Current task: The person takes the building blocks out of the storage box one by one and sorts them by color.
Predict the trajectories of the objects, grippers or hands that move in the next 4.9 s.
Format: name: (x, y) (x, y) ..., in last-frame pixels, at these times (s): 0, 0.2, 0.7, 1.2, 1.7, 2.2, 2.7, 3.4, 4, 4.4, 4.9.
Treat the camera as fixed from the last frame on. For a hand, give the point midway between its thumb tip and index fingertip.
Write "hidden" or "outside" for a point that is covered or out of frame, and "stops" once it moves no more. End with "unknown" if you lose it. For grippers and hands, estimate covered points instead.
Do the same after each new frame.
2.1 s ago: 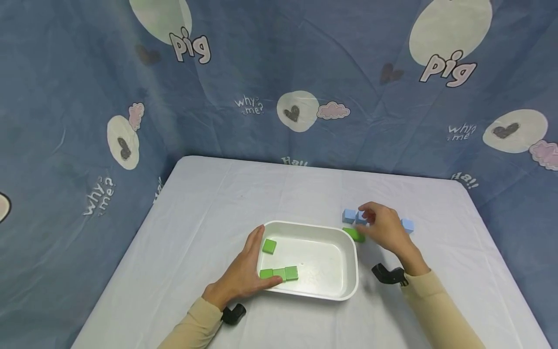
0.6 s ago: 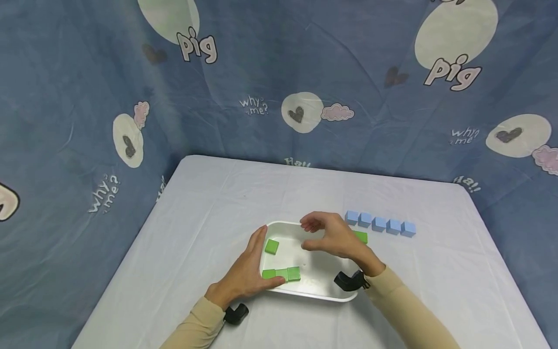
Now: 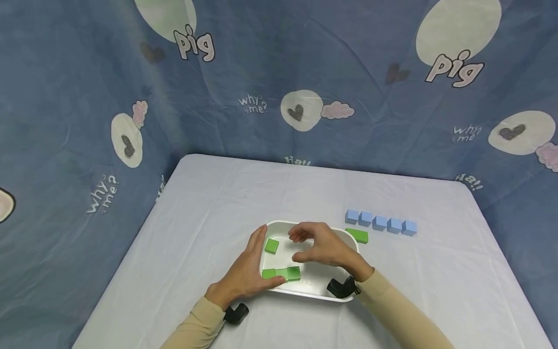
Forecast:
green cube block: (294, 273) (294, 273) (294, 273) (294, 271) (294, 263) (310, 244) (329, 233) (362, 232) (375, 233) (378, 238) (379, 240)
right hand: (282, 247) (282, 253) (281, 269) (283, 273) (285, 263) (298, 246) (318, 235) (349, 231) (363, 232) (365, 236) (365, 239)

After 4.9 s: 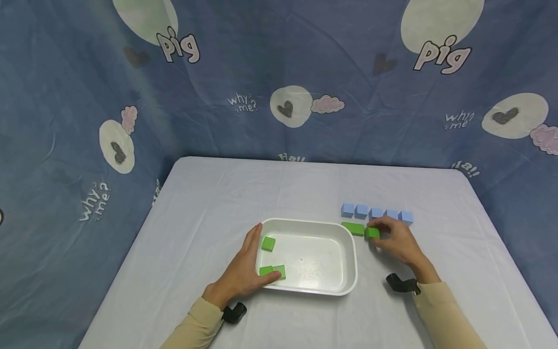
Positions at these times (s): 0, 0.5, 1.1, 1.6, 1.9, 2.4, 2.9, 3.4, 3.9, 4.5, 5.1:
right hand: (361, 233) (360, 234) (364, 222) (358, 212) (346, 209) (324, 202) (293, 212) (275, 220) (267, 228) (264, 235) (261, 243)

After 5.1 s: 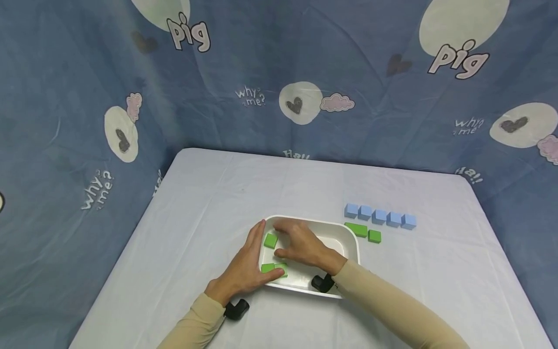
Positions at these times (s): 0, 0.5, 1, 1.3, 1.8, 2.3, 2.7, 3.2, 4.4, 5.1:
green cube block: (270, 240) (270, 245) (271, 246) (272, 247) (280, 237) (299, 226) (317, 220) (344, 219) (396, 224) (392, 237)
right hand: (265, 241) (264, 246) (262, 244) (265, 245) (272, 238) (289, 227) (306, 222) (333, 220) (384, 224) (380, 237)

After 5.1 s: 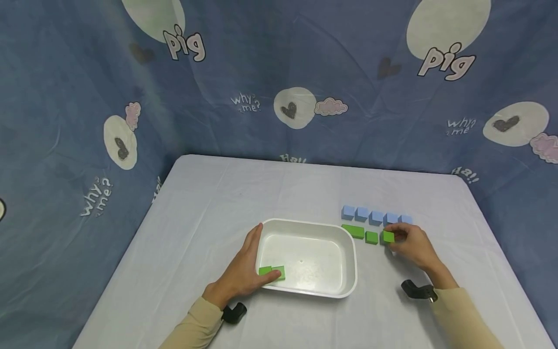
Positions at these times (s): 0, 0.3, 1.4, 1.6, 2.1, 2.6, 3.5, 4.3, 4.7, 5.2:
right hand: (377, 238) (375, 240) (360, 220) (351, 218) (321, 217) (296, 222) (272, 254) (268, 270) (271, 267) (273, 260)

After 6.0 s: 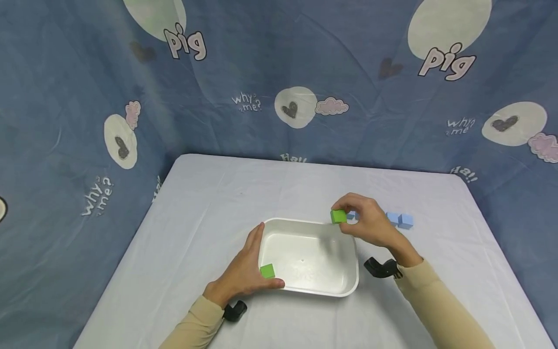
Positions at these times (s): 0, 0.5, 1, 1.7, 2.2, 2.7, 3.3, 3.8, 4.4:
green cube block: (338, 216) (362, 215) (392, 218) (403, 234) (400, 241) stops
right hand: (327, 218) (349, 217) (379, 218) (392, 234) (391, 241) (389, 242) (393, 222) (378, 213) (360, 215)

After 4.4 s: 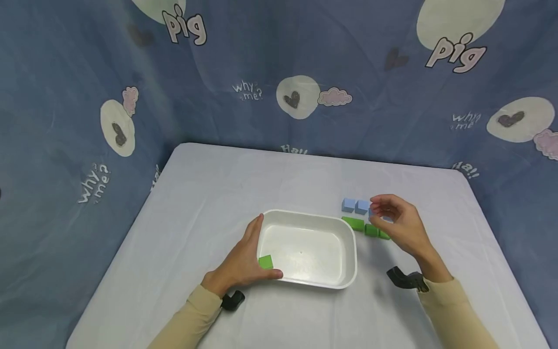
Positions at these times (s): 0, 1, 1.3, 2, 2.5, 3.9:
green cube block: (265, 263) (265, 263) (265, 263) (265, 263) (266, 262) (288, 240)
right hand: (361, 209) (285, 219) (278, 223) (259, 250) (256, 262) (278, 241)

